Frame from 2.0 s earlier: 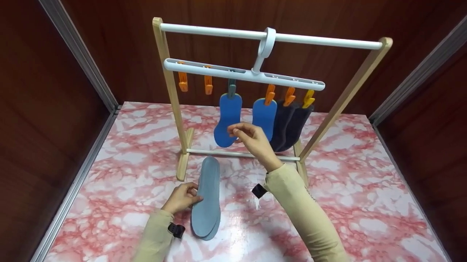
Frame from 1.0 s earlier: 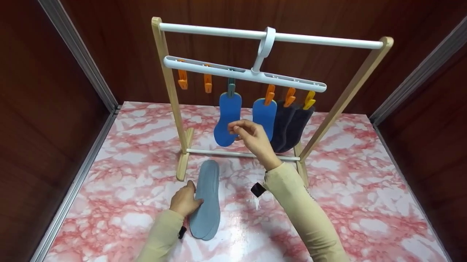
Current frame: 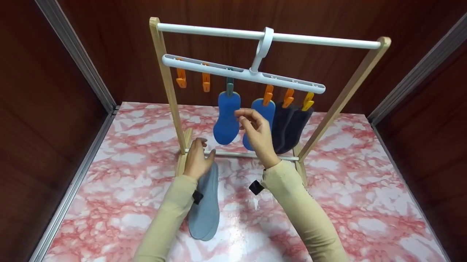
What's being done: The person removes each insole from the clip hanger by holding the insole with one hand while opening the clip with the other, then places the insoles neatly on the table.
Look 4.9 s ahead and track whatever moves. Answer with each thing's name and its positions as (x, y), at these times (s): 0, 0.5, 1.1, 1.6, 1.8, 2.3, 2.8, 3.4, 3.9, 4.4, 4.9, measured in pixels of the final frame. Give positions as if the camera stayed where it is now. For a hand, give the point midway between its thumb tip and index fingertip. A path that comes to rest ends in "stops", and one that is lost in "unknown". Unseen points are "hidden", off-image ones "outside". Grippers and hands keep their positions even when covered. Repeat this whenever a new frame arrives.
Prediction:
blue insole: (227, 118) (227, 118) (228, 119) (229, 122) (229, 124) (231, 126) (231, 127) (231, 130) (230, 142) (224, 146) (219, 145)
left hand: (214, 144) (218, 129) (226, 123) (226, 127) (226, 128) (225, 131) (226, 131) (228, 136) (227, 145) (222, 151) (219, 153)
right hand: (242, 112) (243, 112) (244, 108) (243, 98) (241, 94) (242, 88) (240, 87) (239, 85) (237, 85) stops

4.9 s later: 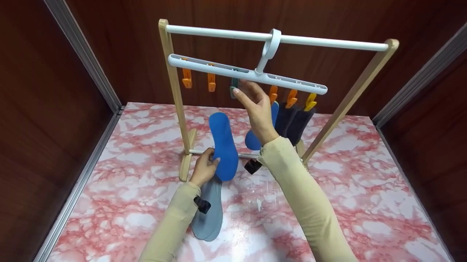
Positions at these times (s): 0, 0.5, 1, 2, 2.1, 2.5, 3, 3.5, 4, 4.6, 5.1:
blue insole: (224, 146) (223, 148) (226, 150) (232, 174) (234, 178) (241, 191) (248, 199) stops
left hand: (224, 154) (223, 155) (225, 158) (233, 179) (233, 182) (239, 194) (244, 201) (243, 204) (243, 203) (242, 199) (242, 196)
right hand: (242, 84) (243, 86) (246, 93) (259, 106) (259, 106) (257, 109) (256, 111) (260, 113) (262, 114) (268, 112) (277, 109)

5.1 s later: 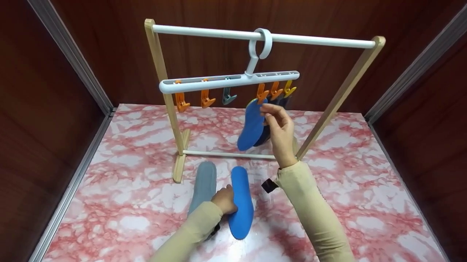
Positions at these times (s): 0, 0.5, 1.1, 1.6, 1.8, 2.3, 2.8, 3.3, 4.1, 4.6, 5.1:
blue insole: (252, 125) (252, 125) (252, 125) (254, 123) (255, 124) (255, 129) (254, 132) (255, 135) (252, 147) (251, 153) (245, 160)
left hand: (236, 195) (242, 180) (243, 139) (249, 132) (248, 135) (248, 137) (245, 139) (246, 141) (244, 153) (244, 158) (241, 170)
right hand: (268, 108) (273, 105) (274, 102) (275, 100) (274, 100) (272, 95) (268, 92) stops

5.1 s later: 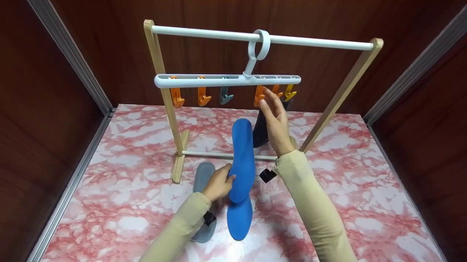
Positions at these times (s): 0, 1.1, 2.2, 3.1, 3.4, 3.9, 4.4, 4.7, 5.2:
blue insole: (243, 160) (242, 195) (241, 200) (239, 194) stops
black insole: (260, 130) (260, 130) (260, 130) (260, 130) (260, 130) (260, 130) (265, 119) (268, 121) (264, 128)
left hand: (239, 171) (242, 199) (233, 199) (246, 166) (250, 142) (258, 128) (258, 127) (258, 130) (259, 137)
right hand: (268, 93) (264, 104) (268, 104) (274, 101) (277, 102) (278, 102) (281, 102) (284, 99) (285, 92)

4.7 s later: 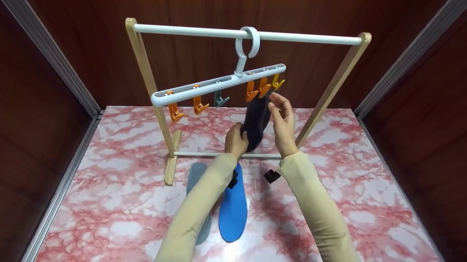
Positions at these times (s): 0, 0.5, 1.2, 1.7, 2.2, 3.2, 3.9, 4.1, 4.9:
black insole: (255, 124) (257, 131) (261, 137) (258, 149) (262, 170) (267, 203) stops
left hand: (250, 128) (251, 135) (256, 142) (257, 156) (261, 173) (265, 198) (262, 202) (262, 198) (262, 154)
right hand: (275, 96) (276, 89) (278, 90) (278, 87) (277, 87) (276, 90) (279, 91) (279, 91) (296, 100)

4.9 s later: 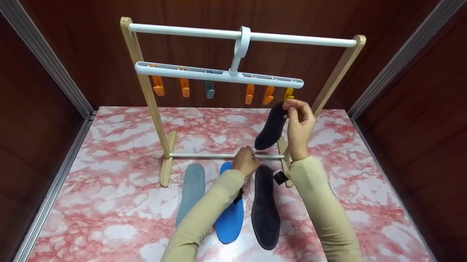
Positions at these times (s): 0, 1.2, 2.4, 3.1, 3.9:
black insole: (272, 127) (277, 129) (280, 145) (275, 189) (272, 205)
left hand: (258, 155) (265, 136) (266, 154) (267, 195) (263, 207)
right hand: (293, 102) (297, 93) (296, 90) (297, 90) (298, 93)

